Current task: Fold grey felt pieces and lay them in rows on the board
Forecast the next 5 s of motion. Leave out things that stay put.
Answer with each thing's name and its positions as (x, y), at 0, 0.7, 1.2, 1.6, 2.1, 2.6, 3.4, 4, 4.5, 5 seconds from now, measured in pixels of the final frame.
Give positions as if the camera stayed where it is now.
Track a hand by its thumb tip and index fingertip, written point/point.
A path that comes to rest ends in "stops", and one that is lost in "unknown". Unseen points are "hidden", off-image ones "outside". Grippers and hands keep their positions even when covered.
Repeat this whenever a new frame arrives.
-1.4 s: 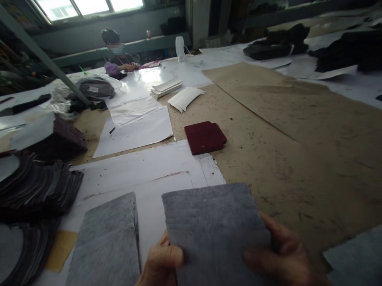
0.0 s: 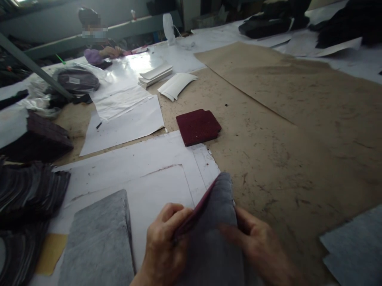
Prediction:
staggered stack of grey felt pieces: (214, 237) (207, 236) (192, 218) (179, 220) (184, 221) (182, 219) (182, 222) (182, 223) (182, 225) (183, 228)
left hand: (194, 225)/(194, 218) (192, 226)/(192, 227) (171, 230)/(169, 210) (159, 229)/(151, 213) (160, 207)/(159, 186) (157, 190)/(154, 194) (151, 195)/(150, 190) (153, 201)/(150, 209) (154, 200)/(152, 206) (156, 217)/(155, 210)
right hand: (224, 222)/(219, 218) (231, 227)/(228, 226) unknown

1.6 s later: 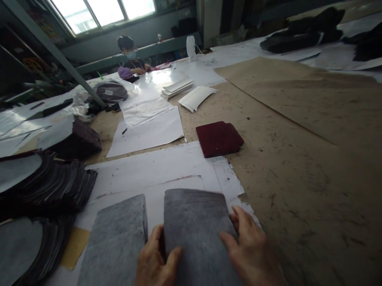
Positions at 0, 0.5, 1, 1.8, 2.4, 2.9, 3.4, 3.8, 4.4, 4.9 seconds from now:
staggered stack of grey felt pieces: (198, 238) (203, 240) (201, 237) (201, 241) (201, 242) (201, 244) (201, 248) (201, 245) (202, 249) (200, 253)
left hand: (177, 244)/(168, 225) (177, 219)/(177, 196) (175, 201)/(171, 204) (169, 205)/(167, 200) (170, 211)/(166, 219) (171, 211)/(169, 217) (172, 230)/(171, 222) (170, 227)/(166, 234) (170, 229)/(166, 238) (175, 242)/(173, 226)
right hand: (227, 231)/(228, 212) (215, 203)/(209, 189) (216, 201)/(227, 213) (223, 203)/(223, 197) (219, 209)/(228, 220) (220, 212)/(227, 219) (221, 228)/(220, 221) (221, 225)/(235, 239) (224, 226)/(233, 239) (225, 239)/(221, 227)

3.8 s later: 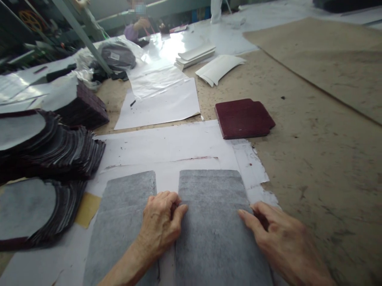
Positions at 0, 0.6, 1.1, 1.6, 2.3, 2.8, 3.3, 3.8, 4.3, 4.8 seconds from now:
staggered stack of grey felt pieces: (217, 226) (218, 231) (217, 235) (217, 235) (218, 235) (219, 233) (216, 226) (214, 222) (215, 221) (217, 219)
left hand: (183, 204)/(179, 211) (182, 207)/(179, 214) (188, 220)/(188, 204) (183, 215)/(179, 226) (183, 216)/(181, 226) (182, 216)/(180, 225) (180, 216)/(177, 210) (180, 214)/(178, 215) (179, 214)/(177, 207) (178, 215)/(182, 191)
right hand: (241, 211)/(257, 226) (245, 212)/(253, 226) (245, 225)/(243, 213) (247, 222)/(249, 226) (245, 220)/(254, 230) (245, 222)/(255, 231) (247, 218)/(251, 214) (248, 219)/(251, 204) (242, 199)/(240, 182) (238, 196)/(241, 191)

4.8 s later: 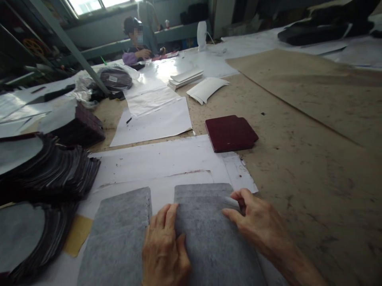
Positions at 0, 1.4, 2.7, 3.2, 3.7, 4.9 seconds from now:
staggered stack of grey felt pieces: (212, 234) (210, 238) (206, 227) outside hidden hidden
left hand: (174, 233)/(177, 206) (174, 232)/(172, 217) unknown
right hand: (231, 208)/(234, 203) (233, 196)/(228, 182) (240, 250)/(242, 247) unknown

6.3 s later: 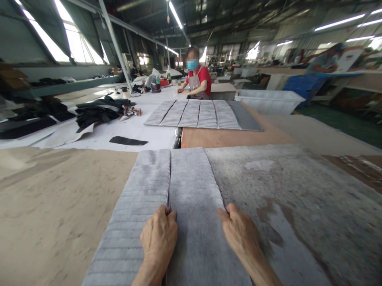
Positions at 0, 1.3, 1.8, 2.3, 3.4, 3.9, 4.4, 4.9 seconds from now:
staggered stack of grey felt pieces: (198, 234) (191, 264) (191, 264) (193, 261) (202, 251) (200, 255) stops
right hand: (222, 209)/(224, 218) (184, 266)/(178, 235) (200, 222)/(198, 212) (198, 211)/(201, 219) (224, 214)/(224, 216) (224, 215)/(224, 215) (227, 221)/(232, 229) (231, 220)/(234, 230)

